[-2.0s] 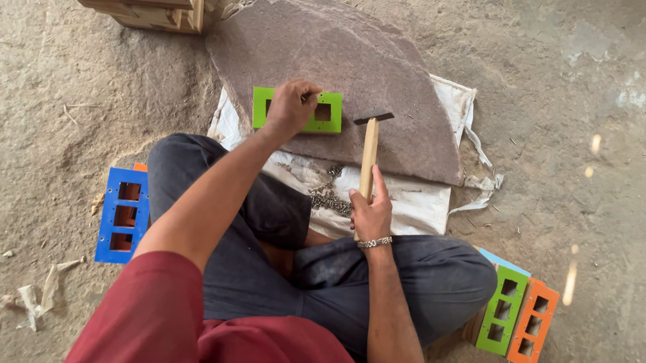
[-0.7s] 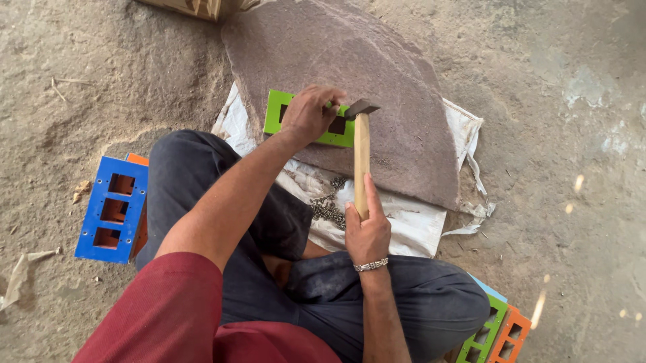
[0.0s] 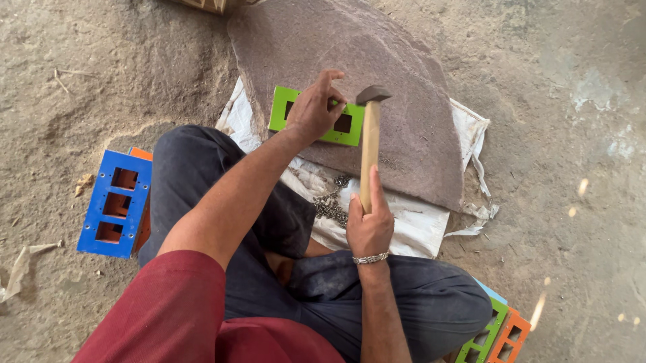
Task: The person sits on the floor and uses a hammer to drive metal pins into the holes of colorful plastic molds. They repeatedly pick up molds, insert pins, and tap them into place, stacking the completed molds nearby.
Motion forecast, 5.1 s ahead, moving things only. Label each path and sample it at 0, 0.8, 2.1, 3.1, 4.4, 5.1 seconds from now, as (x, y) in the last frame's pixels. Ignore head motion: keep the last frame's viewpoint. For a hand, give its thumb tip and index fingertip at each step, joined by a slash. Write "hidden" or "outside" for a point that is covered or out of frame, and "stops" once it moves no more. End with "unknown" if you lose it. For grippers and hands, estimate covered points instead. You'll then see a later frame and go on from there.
hammer with wooden handle: (369, 149) (570, 280) (385, 180) (382, 179) (347, 152) (335, 132)
left hand: (342, 105)/(340, 74) (331, 98)/(333, 72) (346, 187)/(348, 182) (316, 107)/(317, 107) (310, 93)/(312, 94) (306, 91)/(298, 66)
right hand: (354, 196)/(377, 165) (446, 226)/(506, 238) (366, 200)/(384, 180) (364, 197)/(383, 175) (332, 203)/(356, 171) (324, 184)/(343, 148)

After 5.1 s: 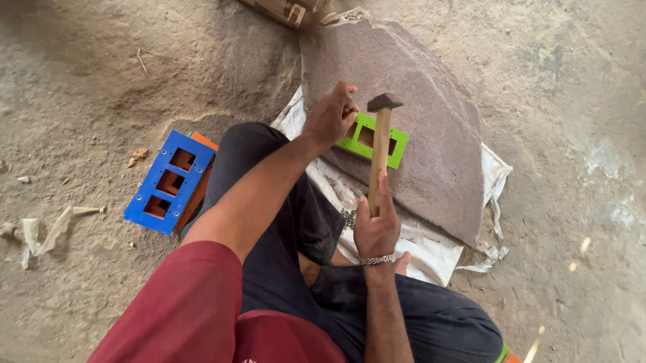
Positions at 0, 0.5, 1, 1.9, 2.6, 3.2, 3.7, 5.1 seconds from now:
hammer with wooden handle: (380, 154) (368, 160) (570, 188) (395, 158) (410, 195) (421, 191) stops
green three-hole mold: (365, 137) (365, 137) (365, 137) (361, 134) (372, 143) (402, 219) (460, 260) hidden
left hand: (354, 112)/(353, 89) (352, 114)/(348, 90) (346, 107)/(343, 83) (348, 103)/(340, 69) (355, 163)/(357, 123) (381, 203)/(384, 197) (401, 221)/(404, 215) (355, 14)/(368, 1)
right hand: (361, 200)/(385, 170) (359, 201)/(380, 172) (438, 203)/(472, 184) (370, 198)/(400, 178) (379, 205)/(400, 201) (393, 241)/(425, 228) (404, 273)/(420, 286) unknown

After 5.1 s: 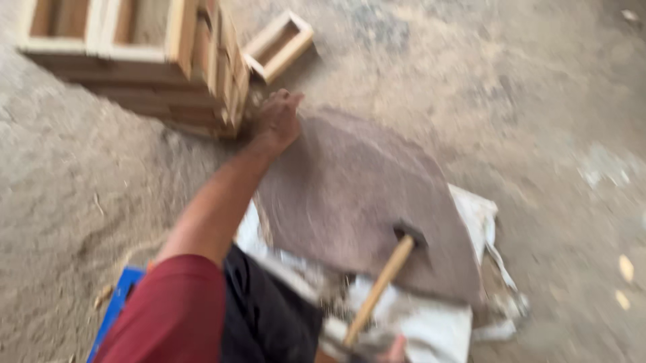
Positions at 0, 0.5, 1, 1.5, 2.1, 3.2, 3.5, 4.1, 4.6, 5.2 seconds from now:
hammer with wooden handle: (384, 280) (384, 280) (384, 280) (384, 280) (394, 289) (383, 301) (352, 287) (357, 274) (402, 271) (395, 268)
open wooden box frame: (277, 46) (280, 43) (333, 188) (319, 219) (324, 228) (319, 225) (331, 224) (338, 226) (334, 259) (334, 259)
blue three-hole plate: (119, 302) (119, 302) (119, 302) (119, 302) (119, 302) (119, 302) (119, 302) (119, 302) (119, 302) (138, 298)
left hand: (291, 111)/(301, 97) (274, 56)/(279, 47) (303, 203)/(309, 196) (312, 197)/(309, 185) (306, 221)/(319, 205) (293, 214)/(295, 177) (310, 222)/(304, 199) (319, 226)/(315, 211) (274, 217)/(264, 194) (162, 318)/(117, 290)

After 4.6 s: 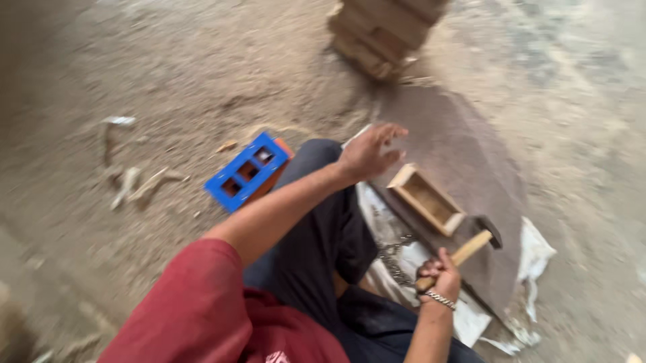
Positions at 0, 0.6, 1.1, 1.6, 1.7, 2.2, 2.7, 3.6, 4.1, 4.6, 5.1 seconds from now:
hammer with wooden handle: (462, 254) (449, 252) (442, 257) (456, 255) (456, 255) (456, 255) (456, 255) (456, 255) (456, 255) (458, 262) (457, 264)
open wooden box frame: (426, 200) (426, 200) (426, 200) (426, 200) (426, 200) (417, 207) (417, 203) (411, 195) (417, 186) stops
blue three-hole plate: (247, 171) (253, 164) (427, 170) (434, 207) (431, 205) (421, 195) (421, 196) (418, 183) stops
left hand: (397, 155)/(399, 134) (259, 189)/(240, 150) (392, 194)/(414, 143) (408, 206)/(425, 159) (400, 199)/(399, 155) (387, 198)/(397, 162) (382, 188)/(403, 166) (391, 186)/(392, 166) (382, 248)/(384, 248) (377, 257)/(378, 258) (404, 237)/(402, 236)
right hand: (444, 246)/(443, 253) (419, 246)/(421, 254) (419, 252)/(435, 267) (431, 246)/(472, 255) (429, 237)/(468, 245) (411, 227)/(463, 221) (429, 235)/(455, 194) (411, 218)/(460, 208) (412, 269)/(439, 279) (424, 264)/(422, 264) (423, 262)/(423, 262)

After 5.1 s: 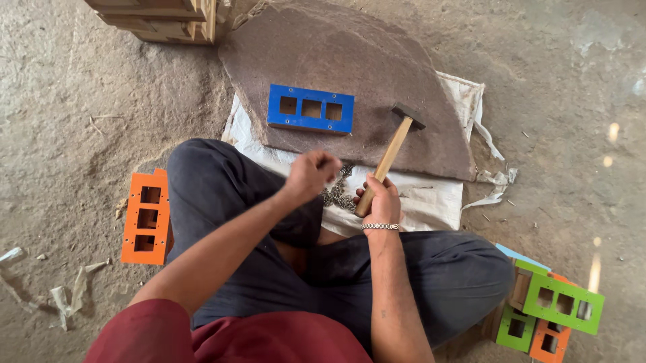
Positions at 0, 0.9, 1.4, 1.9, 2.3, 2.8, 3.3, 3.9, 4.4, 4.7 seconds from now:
hammer with wooden handle: (388, 159) (388, 150) (391, 145) (359, 129) (353, 119) (348, 124) (355, 118) (412, 64) (364, 106) (346, 121)
left hand: (339, 166)/(338, 166) (331, 99)/(334, 93) (335, 102)/(338, 98) (336, 100)/(341, 82) (334, 102)/(332, 71) (336, 102)/(330, 69) (335, 101)/(328, 68) (326, 96)/(323, 69) (327, 95)/(323, 79) (327, 95)/(323, 78)
right hand: (370, 175)/(374, 174) (365, 174)/(369, 173) (388, 161)/(388, 156) (356, 178)/(376, 149) (352, 170)/(369, 139) (351, 171)/(369, 139) (354, 170)/(373, 140) (401, 144)/(440, 110) (365, 158)/(389, 127) (352, 170)/(366, 141)

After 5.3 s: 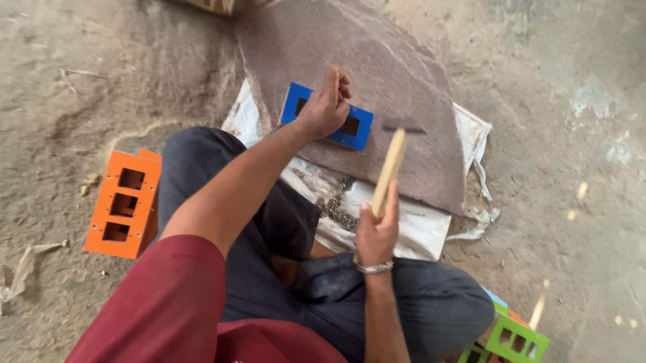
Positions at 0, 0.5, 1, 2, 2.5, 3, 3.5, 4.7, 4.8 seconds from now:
hammer with wooden handle: (389, 176) (388, 192) (388, 189) (386, 187) (387, 190) (386, 185) (354, 157) (339, 142) (343, 139)
left hand: (343, 99)/(345, 80) (287, 131)/(312, 66) (308, 144)/(327, 101) (344, 158)/(344, 155) (309, 82)/(314, 78) (313, 91)/(318, 88) (315, 95)/(321, 91) (314, 94)/(308, 64) (314, 94)/(307, 61)
right hand: (367, 205)/(398, 181) (376, 200)/(395, 184) (377, 198)/(395, 182) (377, 197)/(393, 181) (376, 200)/(393, 183) (362, 207)/(394, 188) (339, 196)/(362, 166) (332, 179)/(349, 144) (334, 178)/(356, 143)

